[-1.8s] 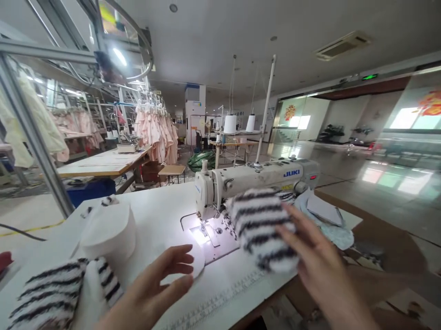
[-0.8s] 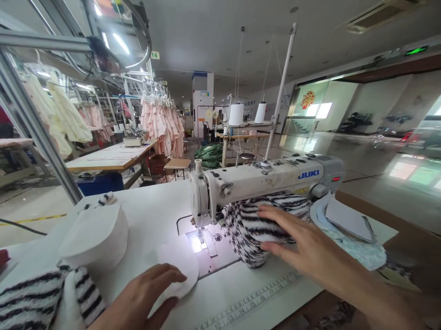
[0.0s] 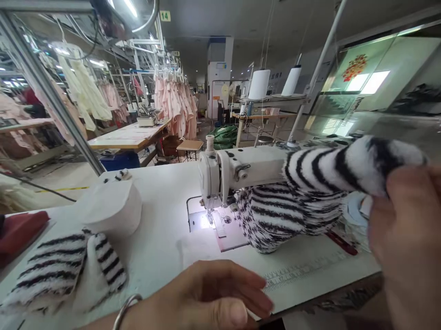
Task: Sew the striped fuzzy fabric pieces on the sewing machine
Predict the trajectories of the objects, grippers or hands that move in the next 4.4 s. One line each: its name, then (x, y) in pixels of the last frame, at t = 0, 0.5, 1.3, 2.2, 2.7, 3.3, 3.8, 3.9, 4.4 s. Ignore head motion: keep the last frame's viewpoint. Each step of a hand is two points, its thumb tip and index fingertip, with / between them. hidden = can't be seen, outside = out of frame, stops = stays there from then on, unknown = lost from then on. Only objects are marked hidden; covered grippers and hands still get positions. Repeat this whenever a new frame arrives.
black-and-white striped fuzzy fabric piece: (246, 246) (208, 287) (200, 260) (204, 264) (207, 262) (208, 243) (206, 242) stops
left hand: (240, 294)/(258, 278) (203, 276)/(209, 261) (195, 239)/(192, 234) (199, 232)/(196, 236) (200, 245)/(208, 234) (201, 241)/(213, 225) (198, 239)/(205, 234) (195, 244)/(198, 245) (193, 249)/(194, 254)

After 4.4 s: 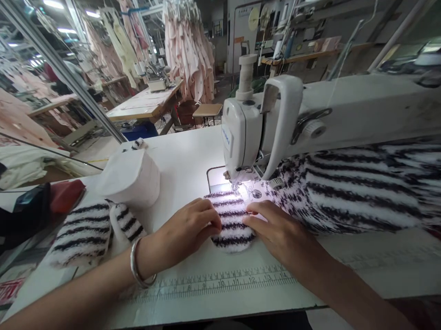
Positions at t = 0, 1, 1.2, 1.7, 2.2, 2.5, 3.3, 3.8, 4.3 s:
black-and-white striped fuzzy fabric piece: (230, 221) (226, 201) (225, 194) (224, 194) (220, 197) (219, 196) (228, 203) (225, 201) (224, 196)
left hand: (217, 227)/(220, 233) (227, 211)/(235, 215) (227, 202)/(228, 210) (227, 202)/(229, 203) (223, 208)/(230, 205) (223, 207)/(229, 207) (234, 217)/(240, 206) (224, 225)/(231, 228) (235, 222)/(247, 216)
right hand: (260, 221)/(242, 223) (257, 238)/(233, 218) (261, 230)/(233, 210) (263, 218)/(237, 201) (263, 219)/(236, 204) (263, 221)/(234, 202) (280, 228)/(248, 208) (277, 255)/(243, 220) (271, 230)/(243, 214)

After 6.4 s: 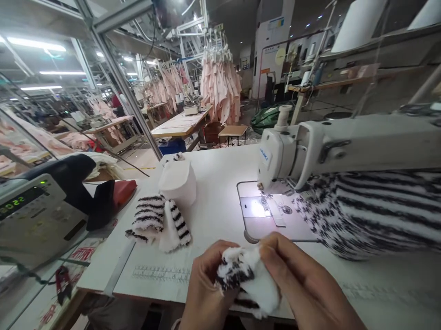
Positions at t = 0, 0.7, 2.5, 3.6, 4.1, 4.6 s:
black-and-white striped fuzzy fabric piece: (245, 278) (230, 240) (148, 216) stops
black-and-white striped fuzzy fabric piece: hidden hidden (403, 200) (429, 206) hidden (267, 254)
thin white oval fabric piece: hidden hidden (181, 191) (214, 201) stops
left hand: (255, 276)/(243, 261) (218, 234)/(235, 238) (205, 173)/(202, 179) outside unknown
right hand: (256, 241)/(260, 271) (240, 223)/(238, 230) outside outside unknown

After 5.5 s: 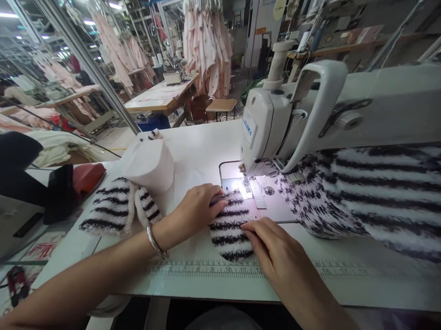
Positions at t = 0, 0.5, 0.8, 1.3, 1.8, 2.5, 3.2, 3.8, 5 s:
black-and-white striped fuzzy fabric piece: (230, 225) (230, 246) (227, 245) (232, 241) (236, 244) (245, 215) (242, 211) (242, 208) (234, 189)
left hand: (228, 204)/(226, 201) (226, 210)/(223, 210) (227, 210)/(222, 212) (230, 210)/(226, 210) (226, 210)/(228, 199) (233, 214)/(250, 197) (234, 216)/(237, 218) (242, 229)/(260, 227) (239, 196)/(245, 194)
right hand: (250, 235)/(243, 239) (258, 262)/(245, 232) unknown

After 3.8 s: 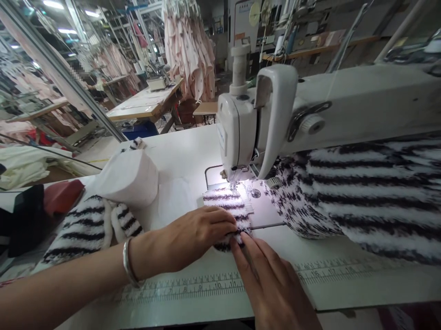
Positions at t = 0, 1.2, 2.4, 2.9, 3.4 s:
black-and-white striped fuzzy fabric piece: (226, 215) (218, 194) (222, 204) (227, 200) (226, 201)
left hand: (226, 239)/(244, 234) (223, 202)/(230, 199) (219, 211)/(230, 210) (234, 213)/(242, 206) (235, 222)/(239, 223)
right hand: (260, 274)/(234, 242) (256, 211)/(236, 200) (262, 218)/(233, 201) (253, 211)/(239, 207) (286, 251)/(251, 218)

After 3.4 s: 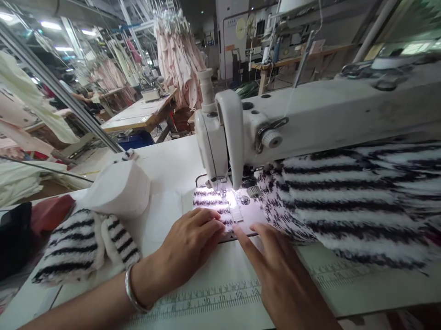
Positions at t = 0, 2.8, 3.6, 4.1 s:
black-and-white striped fuzzy fabric piece: (214, 211) outside (174, 285) (139, 310)
left hand: (222, 232)/(227, 232) outside/(191, 300) (147, 293)/(169, 300) (81, 304)/(115, 251)
right hand: (274, 260)/(238, 227) (166, 245)/(186, 271) (166, 240)/(184, 259) (137, 269)/(152, 257)

